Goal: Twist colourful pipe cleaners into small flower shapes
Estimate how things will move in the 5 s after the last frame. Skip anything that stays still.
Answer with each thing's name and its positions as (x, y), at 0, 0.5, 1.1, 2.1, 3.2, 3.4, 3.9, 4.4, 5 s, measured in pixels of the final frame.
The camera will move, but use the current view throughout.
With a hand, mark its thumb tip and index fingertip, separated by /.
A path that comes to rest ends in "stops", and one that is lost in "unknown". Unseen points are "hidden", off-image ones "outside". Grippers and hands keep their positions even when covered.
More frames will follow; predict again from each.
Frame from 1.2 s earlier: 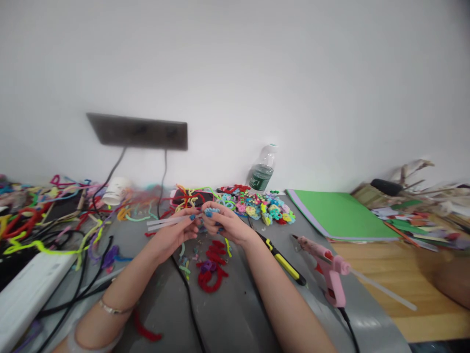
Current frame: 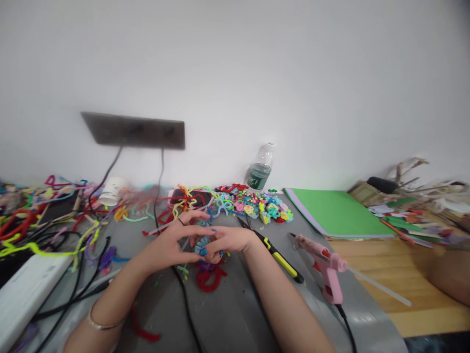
blue pipe cleaner flower: (202, 245) (200, 249) (196, 250) (194, 217) (197, 222) (199, 219) (193, 215) (190, 210) (194, 215)
left hand: (201, 254)/(213, 235) (193, 256)/(199, 247) (196, 252)/(194, 248) (196, 217)/(193, 211) (192, 222)/(193, 218) (191, 223)/(194, 220) (190, 217)/(189, 214) (185, 209)/(182, 203) (192, 217)/(190, 215)
right hand: (201, 256)/(196, 249) (197, 261)/(216, 255) (192, 258)/(208, 254) (195, 215)/(200, 215) (196, 222)/(202, 223) (199, 213)/(201, 216) (193, 214)/(198, 215) (197, 211)/(200, 212) (194, 215)/(200, 217)

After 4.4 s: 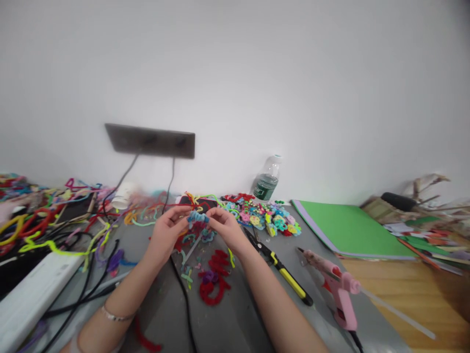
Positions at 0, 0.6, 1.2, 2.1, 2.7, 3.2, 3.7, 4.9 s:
blue pipe cleaner flower: (197, 218) (201, 223) (200, 223) (202, 226) (199, 219) (203, 223) (203, 226) (205, 219)
left hand: (193, 217)/(190, 210) (199, 224)/(197, 223) (198, 224)/(199, 220) (199, 228)/(197, 227) (195, 222)/(195, 224) (195, 226)/(196, 229) (193, 226)/(194, 230) (200, 228)/(196, 233)

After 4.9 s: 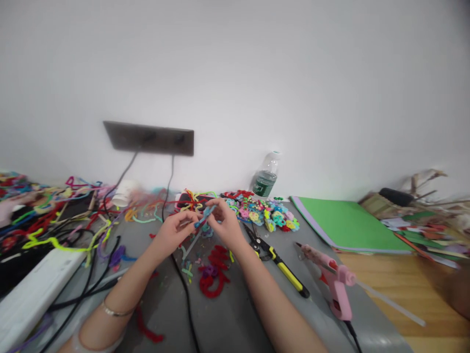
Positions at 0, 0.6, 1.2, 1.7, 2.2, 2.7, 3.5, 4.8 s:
blue pipe cleaner flower: (205, 215) (201, 223) (201, 223) (198, 222) stops
left hand: (199, 223)/(196, 228) (202, 224)/(199, 218) (200, 226)/(201, 220) (199, 226)/(200, 219) (196, 223)/(194, 220) (196, 223)/(196, 219) (198, 219)/(198, 214) (198, 219)/(192, 217)
right hand: (210, 217)/(205, 208) (204, 221)/(195, 222) (204, 219)/(203, 216) (204, 218)/(202, 214) (205, 218)/(202, 215) (203, 220)/(200, 219) (201, 218)/(207, 216) (202, 219)/(203, 219)

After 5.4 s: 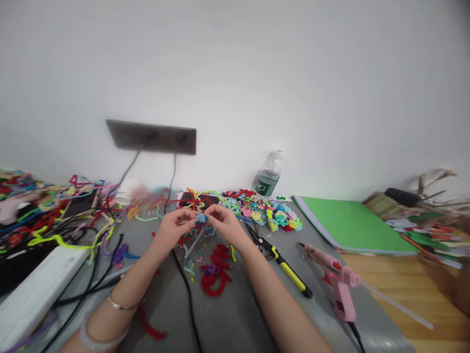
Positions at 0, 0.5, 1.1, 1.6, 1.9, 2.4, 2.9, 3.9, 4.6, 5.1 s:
blue pipe cleaner flower: (201, 219) (201, 229) (203, 229) (206, 221) (205, 220) stops
left hand: (199, 220)/(194, 222) (200, 226)/(197, 231) (200, 223)/(195, 227) (204, 232)/(201, 217) (204, 231)/(203, 212) (201, 224)/(200, 218) (199, 225)/(202, 211) (196, 220)/(197, 224) (199, 222)/(198, 228) (196, 219)/(199, 213)
right hand: (203, 216)/(205, 218) (202, 227)/(203, 225) (203, 225)/(208, 223) (203, 218)/(209, 218) (203, 217)/(208, 217) (203, 216)/(208, 218) (204, 216)/(208, 218) (203, 216)/(204, 216) (202, 219)/(203, 220) (200, 219)/(200, 224)

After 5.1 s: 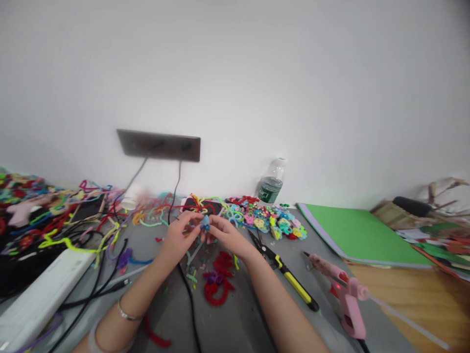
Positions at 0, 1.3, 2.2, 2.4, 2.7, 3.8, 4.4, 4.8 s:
left hand: (200, 225)/(203, 219) (200, 231)/(201, 231) (199, 225)/(201, 231) (200, 224)/(200, 231) (202, 221)/(199, 230) (205, 223)/(203, 226) (204, 225)/(202, 228) (204, 228)/(202, 230)
right hand: (204, 225)/(203, 231) (206, 230)/(213, 244) (202, 226)/(207, 239) (202, 226)/(206, 239) (204, 227)/(207, 238) (204, 228)/(209, 238) (201, 227)/(205, 241) (205, 223)/(204, 223)

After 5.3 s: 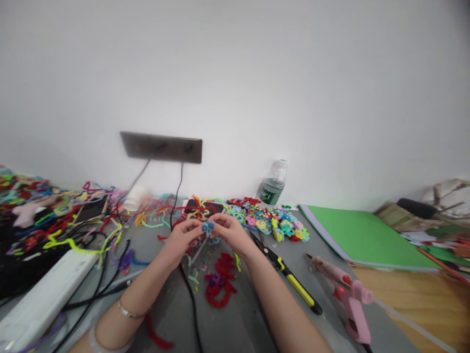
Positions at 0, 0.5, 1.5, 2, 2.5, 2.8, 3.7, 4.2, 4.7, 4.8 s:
left hand: (208, 227)/(205, 231) (205, 232)/(202, 232) (208, 233)/(203, 233) (207, 224)/(200, 227) (207, 222)/(200, 219) (207, 227)/(203, 223) (206, 232)/(204, 229) (208, 234)/(203, 233) (207, 223)/(199, 226) (206, 223)/(199, 227)

